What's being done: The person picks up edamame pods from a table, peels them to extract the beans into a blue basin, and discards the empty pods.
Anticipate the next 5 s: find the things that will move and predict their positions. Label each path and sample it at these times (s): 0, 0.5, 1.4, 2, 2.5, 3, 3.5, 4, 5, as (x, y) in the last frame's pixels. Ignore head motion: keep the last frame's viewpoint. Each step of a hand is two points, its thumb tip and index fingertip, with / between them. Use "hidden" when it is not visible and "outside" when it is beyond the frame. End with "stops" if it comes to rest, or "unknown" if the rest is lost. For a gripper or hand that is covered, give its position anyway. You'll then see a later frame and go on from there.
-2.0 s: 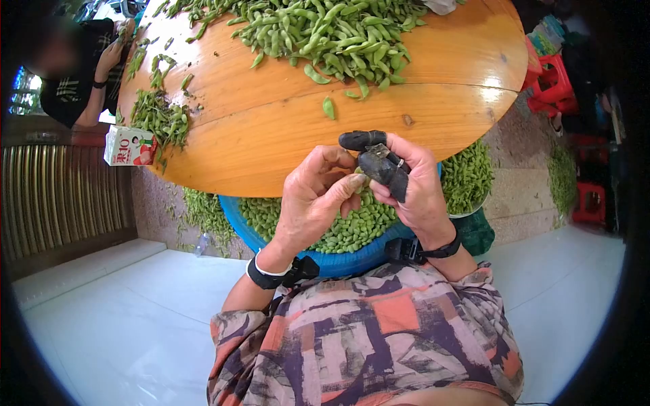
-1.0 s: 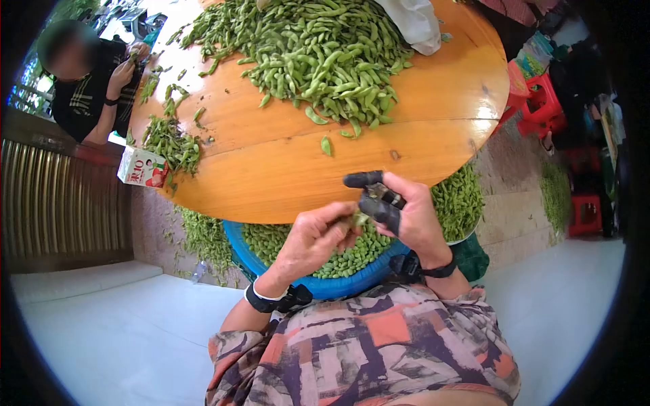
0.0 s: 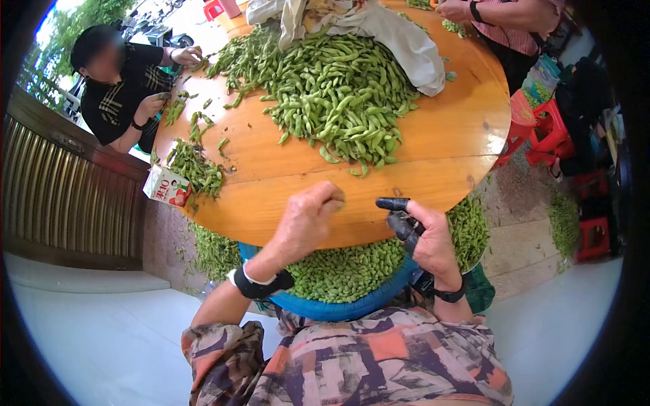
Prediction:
green edamame pod: (328, 155) (328, 155) (362, 200) (373, 200) (364, 205) (360, 214) (365, 217) (361, 216) (357, 216)
left hand: (332, 201)/(335, 193) (326, 187)/(339, 174) (351, 200)/(348, 193) (364, 203)/(361, 194) (355, 207)/(357, 210) (356, 215)/(356, 218) (358, 215)/(356, 223) (356, 221)/(354, 212) (348, 215)/(353, 223)
right hand: (393, 222)/(387, 204) (473, 216)/(461, 215) (368, 202)/(361, 183) (378, 200)/(371, 180) (375, 220)/(362, 196) (374, 218)/(358, 204) (379, 221)/(362, 208) (375, 233)/(365, 205) (370, 223)/(362, 219)

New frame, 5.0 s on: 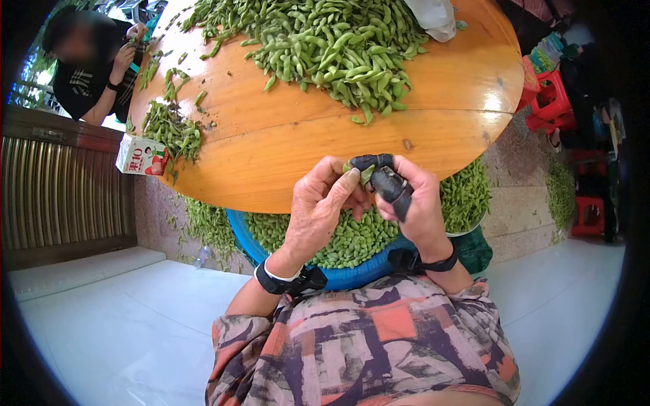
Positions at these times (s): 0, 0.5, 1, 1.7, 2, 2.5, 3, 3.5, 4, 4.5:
green edamame pod: (363, 173) (364, 170) (478, 180) hidden hidden hidden hidden hidden hidden hidden
green edamame pod: hidden hidden hidden (315, 99) (368, 163) (369, 177) (367, 191) (356, 170) (357, 167) (363, 171)
left hand: (353, 172)/(358, 181) (350, 172)/(359, 175) (360, 261)/(364, 257) (304, 102)/(303, 94) (352, 175)/(351, 168) (359, 192)/(351, 183) (374, 198)/(364, 178) (353, 173)/(368, 163) (348, 171)/(369, 146) (353, 173)/(369, 180)
right hand: (380, 182)/(370, 177) (387, 172)/(368, 163) (500, 180)/(484, 166) (485, 202)/(474, 188) (388, 183)/(373, 176) (388, 183)/(370, 180) (384, 210)/(377, 195) (378, 195)/(373, 172) (377, 194)/(377, 163) (387, 180)/(374, 176)

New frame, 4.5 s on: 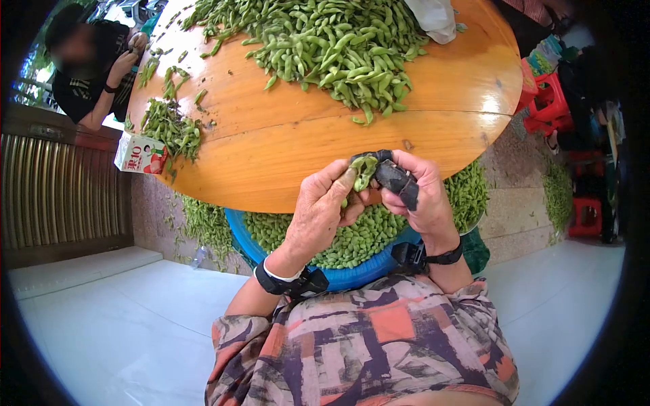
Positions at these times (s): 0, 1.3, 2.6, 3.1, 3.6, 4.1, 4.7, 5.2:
green edamame pod: hidden (313, 105) (385, 182) (369, 179) (375, 191) (375, 202) (368, 190) (473, 222)
left hand: (354, 172)/(370, 179) (312, 107)/(314, 92) (382, 198)/(375, 194) (366, 184)/(371, 201) (369, 189)/(372, 193) (377, 195)/(372, 207) (362, 186)/(373, 191) (354, 223)/(356, 223)
right hand: (388, 180)/(375, 175) (437, 198)/(427, 181) (404, 184)/(387, 181) (388, 190)/(380, 177) (382, 186)/(377, 158) (382, 190)/(371, 163) (375, 177)/(364, 151) (476, 187)/(469, 174)

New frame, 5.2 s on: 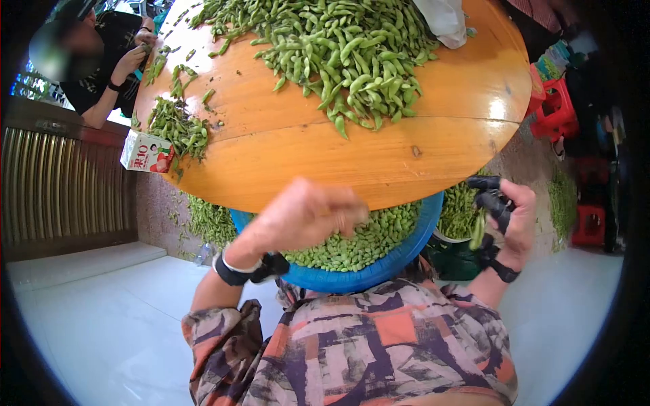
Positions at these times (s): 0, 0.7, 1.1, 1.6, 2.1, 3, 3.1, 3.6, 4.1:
long green edamame pod: hidden (341, 134) (378, 157) (386, 181) (375, 191) (373, 183) (371, 182) (362, 165) (361, 158)
left hand: (361, 229)/(362, 229) (335, 128)/(334, 129) (365, 163)/(367, 166) (366, 185)/(374, 184) (378, 179)/(371, 169) (374, 188)/(373, 172) (371, 188)/(373, 171) (362, 173)/(381, 161) (357, 163)/(371, 136)
right hand: (482, 196)/(476, 183) (407, 179)/(394, 159) (404, 156)/(378, 156) (409, 178)/(387, 175) (394, 201)/(385, 189) (400, 203)/(393, 188) (399, 204)/(392, 188) (380, 201)/(378, 176) (377, 196)/(378, 165)

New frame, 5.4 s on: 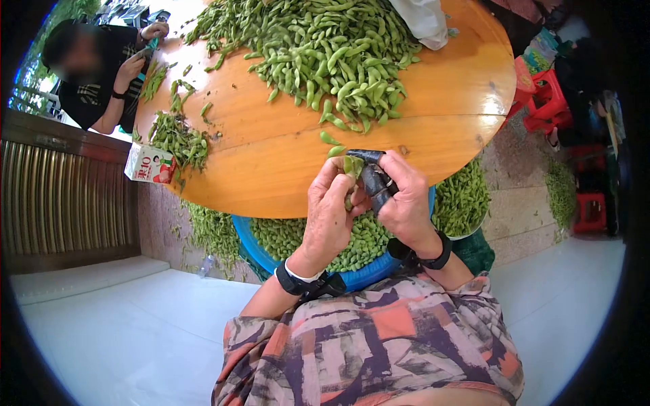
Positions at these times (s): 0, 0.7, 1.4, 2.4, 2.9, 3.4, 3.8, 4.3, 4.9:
long green edamame pod: (352, 167) (463, 196) hidden hidden hidden hidden hidden hidden hidden
small green edamame pod: (329, 138) (329, 138) (367, 165) (382, 178) (377, 185) hidden hidden hidden hidden
short green edamame pod: (336, 150) (336, 150) (336, 150) (336, 150) (336, 150) (337, 151) (356, 161) (372, 182) hidden
left hand: (352, 176)/(356, 167) (344, 200)/(351, 198) (362, 177)/(357, 171) (372, 180)/(359, 168) (370, 189)/(365, 173) (325, 153)/(321, 142) (355, 165)/(349, 169) (363, 180)/(365, 189) (349, 218)/(341, 223)
right hand: (371, 198)/(362, 168) (474, 198)/(467, 177) (390, 181)/(372, 174) (401, 187)/(387, 189) (391, 198)/(389, 196) (490, 210)/(479, 192) (436, 189)/(421, 172) (390, 184)/(372, 179) (393, 209)/(382, 193)

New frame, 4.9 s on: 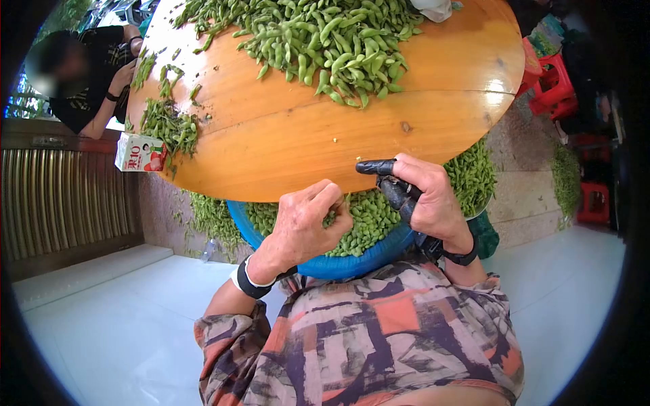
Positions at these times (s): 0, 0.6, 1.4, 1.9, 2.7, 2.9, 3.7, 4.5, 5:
green edamame pod: (336, 97) (333, 96) (376, 148) (373, 160) (378, 158) (378, 167) (370, 158) (365, 159) hidden
left hand: (345, 202)/(336, 207) (316, 106)/(326, 91) (365, 146)/(367, 153) (367, 163)/(365, 168) (368, 159)/(367, 170) (368, 164)/(362, 179) (366, 163)/(366, 155) (358, 162)/(360, 166) (373, 186)/(371, 170)
right hand: (394, 192)/(381, 174) (490, 147)/(477, 130) (390, 162)/(372, 131) (386, 168)/(369, 154) (394, 180)/(379, 172) (394, 187)/(386, 182) (397, 190)/(389, 162) (392, 171)/(389, 146) (381, 177)/(369, 153)

